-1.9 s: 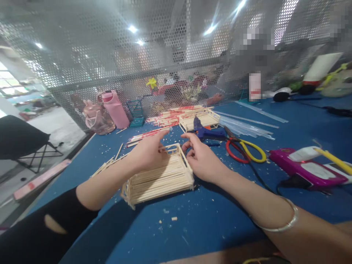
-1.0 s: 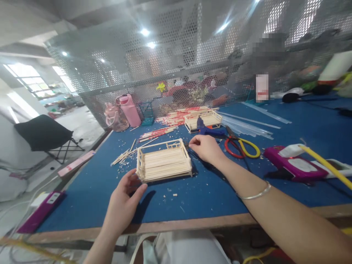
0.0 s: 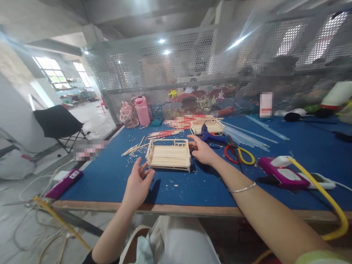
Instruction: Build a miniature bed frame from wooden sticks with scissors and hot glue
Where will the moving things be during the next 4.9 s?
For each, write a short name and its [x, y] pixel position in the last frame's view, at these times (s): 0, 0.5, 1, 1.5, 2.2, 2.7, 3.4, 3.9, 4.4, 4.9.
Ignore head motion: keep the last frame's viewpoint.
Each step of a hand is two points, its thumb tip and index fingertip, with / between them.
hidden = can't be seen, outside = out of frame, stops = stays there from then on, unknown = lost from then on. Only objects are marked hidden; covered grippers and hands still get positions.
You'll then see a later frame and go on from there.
wooden stick bed frame: [169, 155] [166, 154] [165, 152] [166, 150] [165, 149] stops
short wooden stick: hidden hidden hidden [207, 152] [203, 155] [203, 151] [191, 150] [191, 150] [191, 149] [184, 160]
left hand: [154, 168]/[141, 156] [156, 151]/[149, 140] [142, 146]/[134, 138] [163, 166]/[139, 142] [156, 161]/[140, 138] [157, 165]/[144, 141] [160, 161]/[154, 140] [158, 159]/[160, 148] [168, 160]/[167, 144] [143, 147]/[139, 141]
right hand: [195, 154]/[186, 140] [190, 161]/[187, 152] [186, 147]/[188, 145] [201, 131]/[205, 133] [208, 155]/[205, 156] [206, 152]/[207, 154] [194, 152]/[193, 153] [194, 152]/[193, 153] [193, 151]/[193, 153] [187, 160]/[186, 162]

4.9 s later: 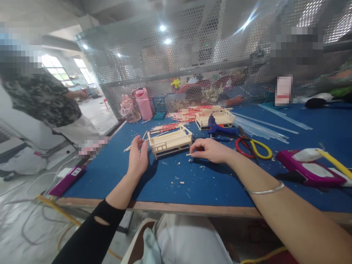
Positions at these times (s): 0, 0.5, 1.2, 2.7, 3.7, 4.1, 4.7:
short wooden stick: [190, 155] [178, 143] [185, 139] [185, 140] [142, 137] [155, 142] [155, 142]
left hand: [144, 142]/[140, 135] [156, 142]/[155, 119] [174, 142]/[179, 125] [181, 135]/[181, 141] [148, 139]/[148, 139] [158, 147]/[158, 129] [157, 144]/[160, 130]
right hand: [192, 155]/[192, 157] [179, 143]/[179, 146] [187, 141]/[185, 142] [184, 146]/[185, 145] [182, 150]/[182, 149] stops

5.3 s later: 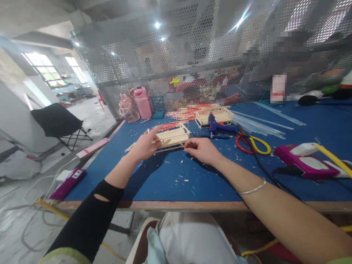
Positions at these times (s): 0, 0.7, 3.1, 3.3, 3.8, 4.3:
short wooden stick: [159, 140] [162, 140] [193, 162] [193, 161] [190, 150] [190, 151]
red and yellow handled scissors: [249, 140] [249, 140] hidden [272, 113] [219, 178] [211, 173]
left hand: [159, 144]/[163, 127] [161, 142]/[159, 123] [188, 163]/[191, 167] [189, 162]/[190, 165] [186, 149]/[190, 158] [186, 150]/[190, 158]

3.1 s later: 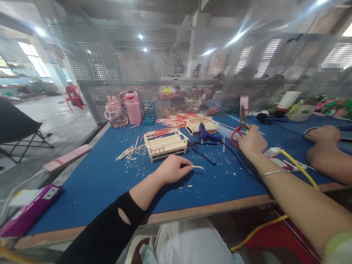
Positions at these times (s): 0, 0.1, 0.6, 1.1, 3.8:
short wooden stick: [196, 167] [196, 166] [192, 155] [192, 156] [191, 165]
red and yellow handled scissors: hidden [254, 124] [234, 179] [227, 175] [221, 179]
left hand: [192, 168]/[194, 172] [192, 167]/[193, 170] [189, 155]/[193, 163] [188, 155]/[192, 163] [191, 166]/[189, 174]

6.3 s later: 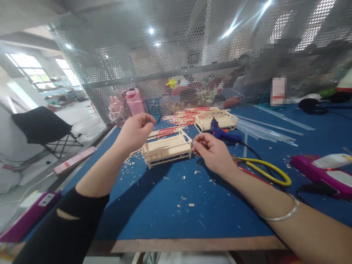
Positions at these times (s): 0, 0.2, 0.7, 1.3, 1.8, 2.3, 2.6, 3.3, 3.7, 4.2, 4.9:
short wooden stick: [193, 146] [190, 144] [186, 146] [187, 145] [187, 146] [186, 141] [188, 145] [187, 145] [186, 143] [186, 144] [186, 148]
left hand: [153, 127]/[155, 127] [165, 137]/[164, 130] [177, 146]/[186, 126] [183, 147]/[190, 128] [186, 145]/[191, 129] [184, 144]/[191, 129] [185, 144]/[191, 129] [185, 145]/[191, 128] [185, 145]/[190, 125] [180, 144]/[183, 121] [188, 166]/[186, 159]
right hand: [192, 142]/[194, 144] [190, 147]/[192, 148] [187, 153]/[186, 150] [190, 149]/[186, 150] [190, 149]/[185, 150] [199, 148]/[194, 143] [191, 151]/[191, 156] [190, 151]/[190, 153] [193, 146]/[184, 143] [192, 148]/[183, 145] [192, 149]/[183, 147]

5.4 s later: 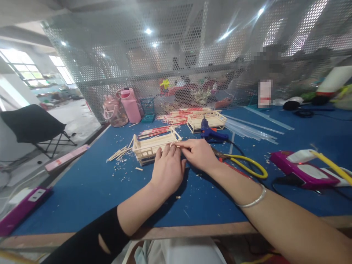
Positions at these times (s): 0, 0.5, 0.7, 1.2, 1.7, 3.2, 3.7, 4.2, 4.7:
blue hot glue gun: [211, 133] [211, 133] [211, 133] [211, 133] [211, 133] [209, 132] [249, 89] [244, 123] [238, 158]
left hand: [183, 158]/[180, 147] [178, 158]/[180, 147] [178, 158]/[181, 147] [179, 160]/[180, 147] [171, 155]/[174, 141] [172, 144]/[176, 126] [172, 144]/[174, 125] [170, 143]/[167, 149] [164, 145]/[163, 150]
right hand: [183, 147]/[172, 145] [183, 147]/[173, 145] [186, 144]/[177, 142] [184, 148]/[173, 145] [185, 148]/[174, 144] [215, 141]/[210, 131] [233, 99]/[230, 101] unknown

